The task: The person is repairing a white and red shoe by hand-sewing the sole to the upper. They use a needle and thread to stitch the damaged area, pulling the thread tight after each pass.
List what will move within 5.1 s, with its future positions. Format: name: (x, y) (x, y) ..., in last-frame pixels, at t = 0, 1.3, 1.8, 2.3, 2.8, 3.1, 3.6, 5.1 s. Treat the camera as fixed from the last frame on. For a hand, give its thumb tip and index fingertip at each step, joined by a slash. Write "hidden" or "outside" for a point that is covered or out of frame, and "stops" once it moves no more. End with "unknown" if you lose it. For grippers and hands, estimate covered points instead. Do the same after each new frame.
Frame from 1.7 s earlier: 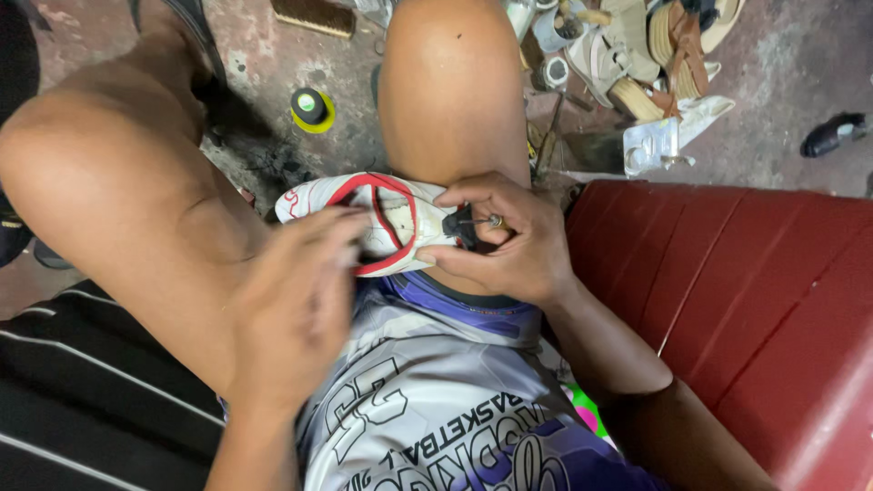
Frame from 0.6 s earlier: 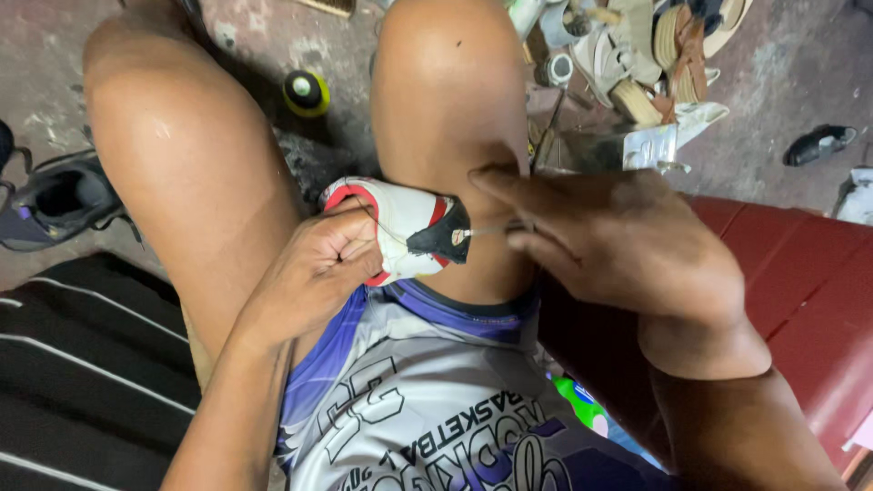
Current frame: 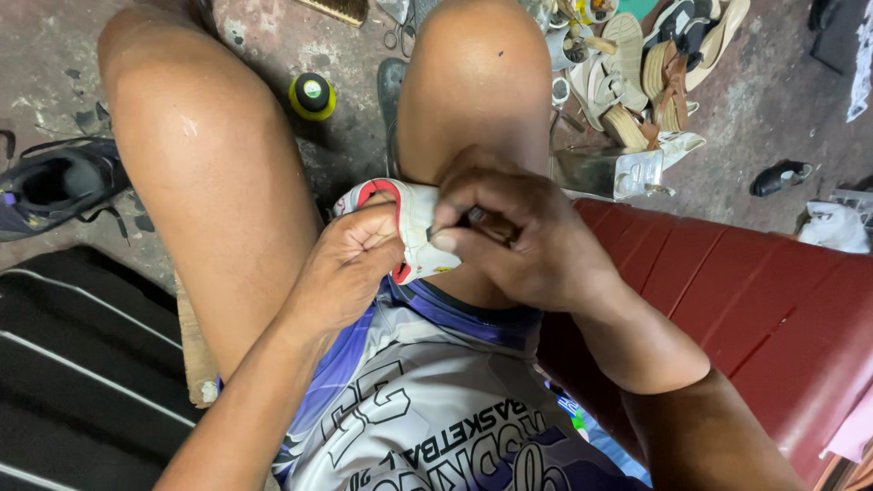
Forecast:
white and red shoe: (409, 229) (416, 222) (412, 232) (410, 234) (392, 197) (390, 175) (389, 176) (364, 135)
sewing awl needle: (486, 221) (542, 186) (521, 173) (500, 161) (578, 180) (604, 155) (480, 241) (503, 219)
black thread: hidden (503, 159) (467, 200) (427, 157) (488, 144) (509, 154) (533, 150) (533, 150)
left hand: (406, 245)/(418, 251) (408, 247)/(382, 249) (422, 246)/(443, 234) (410, 246)/(428, 230) (413, 246)/(380, 215) (409, 229)/(371, 198) (409, 239)/(377, 202) (441, 213)/(436, 197)
right hand: (437, 241)/(452, 233) (522, 195)/(509, 204) (473, 216)/(454, 227) (464, 176)/(456, 199) (594, 123)/(576, 129) (640, 125)/(607, 125) (465, 231)/(440, 208) (529, 243)/(506, 206)

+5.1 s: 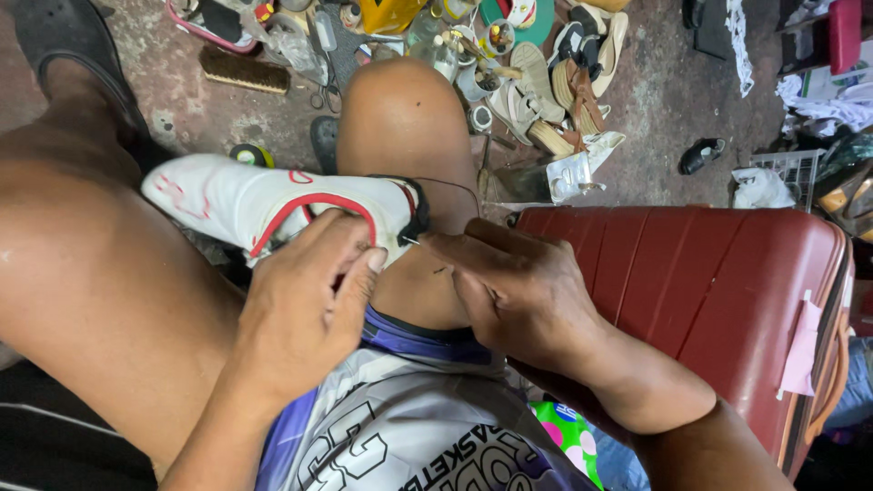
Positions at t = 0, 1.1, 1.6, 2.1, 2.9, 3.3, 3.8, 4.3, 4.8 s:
white and red shoe: (284, 202) (271, 200) (275, 198) (274, 197) (301, 213) (282, 211) (319, 217) (320, 208) (316, 209)
sewing awl needle: (434, 251) hidden (429, 218) (447, 211) (475, 201) (485, 197) (407, 228) (418, 210) (430, 192)
black thread: (450, 185) (446, 187) (448, 264) (443, 274) (454, 259) (426, 267) (448, 273) (440, 273) (435, 274)
left hand: (374, 258)/(367, 244) (395, 237)/(381, 225) (400, 225)/(388, 221) (404, 224)/(394, 225) (405, 245)/(399, 215) (330, 308)/(336, 305) (353, 245)/(370, 238) stops
right hand: (464, 268)/(433, 239) (479, 260)/(444, 227) (457, 224)/(439, 218) (440, 214)/(452, 208) (473, 206)/(471, 193) (481, 204)/(466, 185) (412, 240)/(419, 228) (419, 241)/(417, 237) (426, 228)/(429, 209)

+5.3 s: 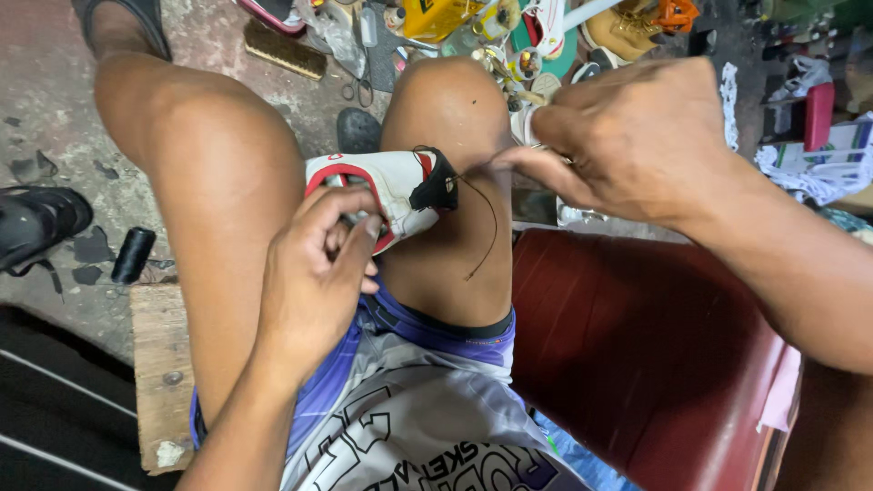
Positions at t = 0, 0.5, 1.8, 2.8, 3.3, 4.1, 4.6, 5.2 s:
sewing awl needle: (499, 162) (482, 192) (423, 198) (434, 208) (441, 176) (477, 222) (458, 219) (465, 234)
black thread: (488, 218) (488, 253) (378, 225) (377, 225) (382, 226) (457, 246) (397, 237) (511, 140)
left hand: (372, 228)/(380, 213) (405, 253)/(384, 203) (323, 244)/(327, 200) (307, 249)/(319, 222) (308, 247)/(318, 221) (434, 263)/(440, 188) (440, 260)/(400, 166) (445, 273)/(382, 137)
right hand: (514, 171)/(585, 151) (454, 231)/(516, 198) (447, 204)/(427, 191) (453, 192)/(466, 186) (464, 218)/(431, 199) (490, 255)/(483, 262) (433, 273)/(426, 233) (551, 118)/(557, 118)

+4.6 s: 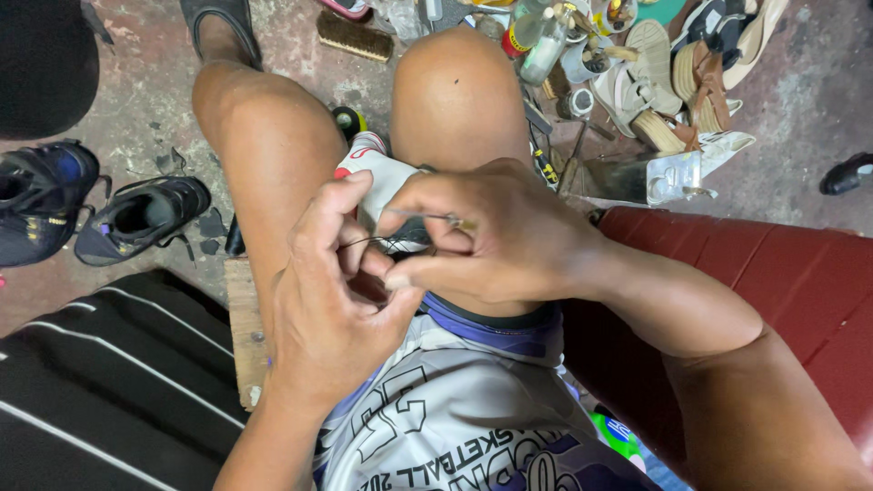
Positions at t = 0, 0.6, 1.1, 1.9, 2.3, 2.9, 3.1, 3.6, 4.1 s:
white and red shoe: (382, 188) (382, 188) (384, 195) (435, 201) (430, 213) (404, 205) (399, 206) (391, 205) (399, 221)
sewing awl needle: (447, 218) (446, 235) (445, 251) (523, 243) (539, 233) (526, 237) (493, 245) (469, 230) (480, 186)
black thread: (366, 240) (486, 134) (510, 115) (546, 103) (538, 112) (518, 100) (534, 106) (512, 110) (478, 64)
left hand: (420, 261)/(346, 175) (415, 275)/(309, 153) (346, 245)/(331, 201) (442, 255)/(424, 259) (258, 236)/(238, 301) (449, 252)/(442, 243) (414, 246)/(404, 246) (392, 234)/(378, 247) (396, 239)/(412, 227)
right hand: (417, 273)/(416, 232) (556, 100)/(563, 100) (437, 260)/(417, 202) (461, 266)/(489, 220) (474, 254)/(501, 215) (459, 265)/(484, 216) (426, 273)/(457, 223) (399, 259)/(426, 186) (466, 209)/(428, 153)

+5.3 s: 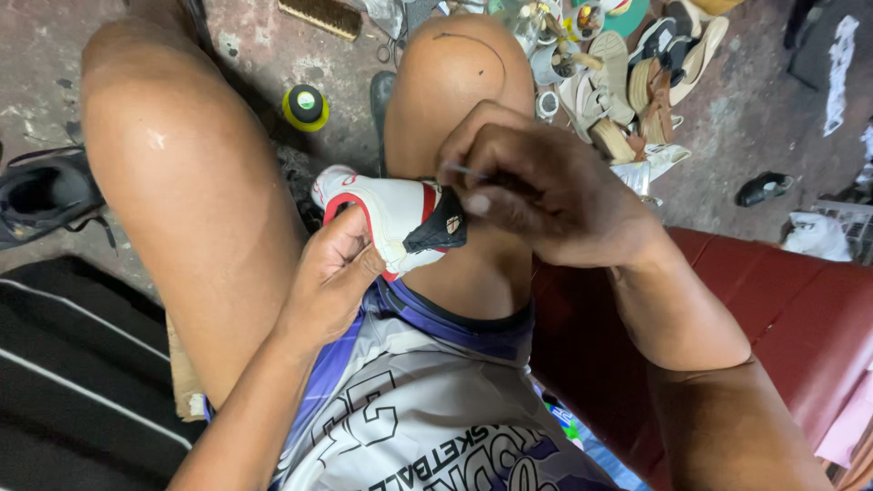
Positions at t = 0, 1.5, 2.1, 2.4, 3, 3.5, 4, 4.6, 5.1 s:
white and red shoe: (393, 218) (398, 221) (403, 224) (403, 213) (417, 168) (409, 162) (396, 158) (369, 149) (364, 146)
sewing awl needle: (480, 177) (487, 200) (521, 173) (549, 236) (624, 236) (535, 235) (513, 232) (520, 224) (529, 238)
black thread: (488, 55) (425, 209) (478, 220) (505, 226) (508, 220) (511, 273) stops
left hand: (390, 249)/(410, 214) (409, 247)/(418, 250) (396, 264)/(418, 218) (370, 208)/(397, 195) (389, 171)/(406, 135) (388, 171)/(401, 138) (386, 177)/(401, 149) (436, 202)/(427, 194) (491, 226)/(487, 208)
right hand: (466, 206)/(480, 198) (464, 221)/(478, 242) (495, 205)/(499, 201) (554, 195)/(542, 218) (651, 198)/(612, 198) (523, 227)/(512, 201) (493, 218)/(478, 187) (537, 237)/(522, 199) (538, 247)/(528, 219)

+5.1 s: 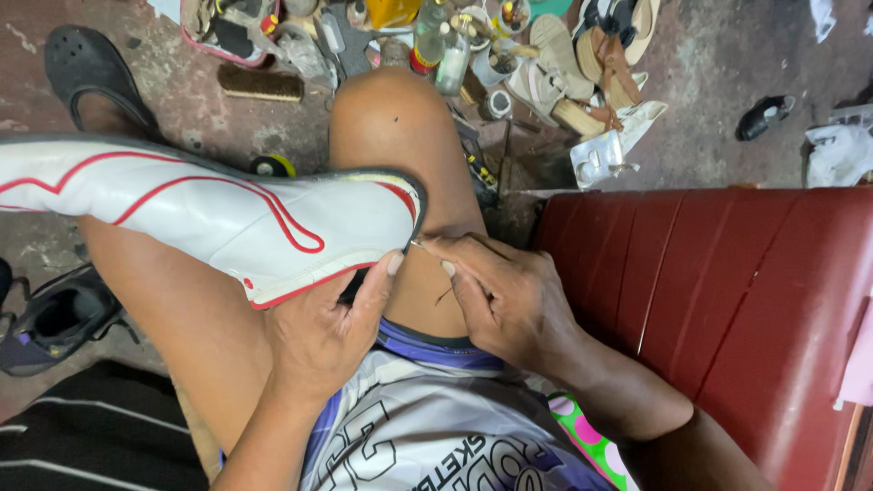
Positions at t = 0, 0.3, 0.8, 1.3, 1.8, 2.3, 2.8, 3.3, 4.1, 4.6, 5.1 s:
white and red shoe: (232, 222) (241, 211) (273, 198) (293, 202) (297, 201) (260, 207) (230, 204) (203, 213) (261, 210) (284, 228) (278, 222)
sewing awl needle: (443, 258) (461, 266) (400, 249) (384, 249) (396, 241) (442, 241) (443, 232) (429, 234) (469, 209) (472, 236) (450, 229)
black thread: (445, 292) (445, 292) hidden hidden hidden hidden hidden hidden hidden hidden (361, 295)
left hand: (393, 258)/(385, 242) (379, 253)/(374, 238) (309, 252)/(312, 214) (293, 251)/(294, 185) (313, 249)/(312, 197) (389, 241)/(387, 229) (378, 244)/(377, 232) (363, 242)/(361, 233) (129, 383)/(121, 362) (388, 273)/(384, 267) (299, 378)/(309, 367)
right hand: (456, 264)/(436, 240) (448, 262)/(430, 242) (435, 276)/(408, 235) (428, 285)/(397, 237) (440, 281)/(414, 233) (463, 257)/(441, 226) (447, 245)/(427, 233) (413, 236)/(411, 224) (467, 219)/(452, 211) (468, 241)/(449, 225) (459, 239)/(442, 226)

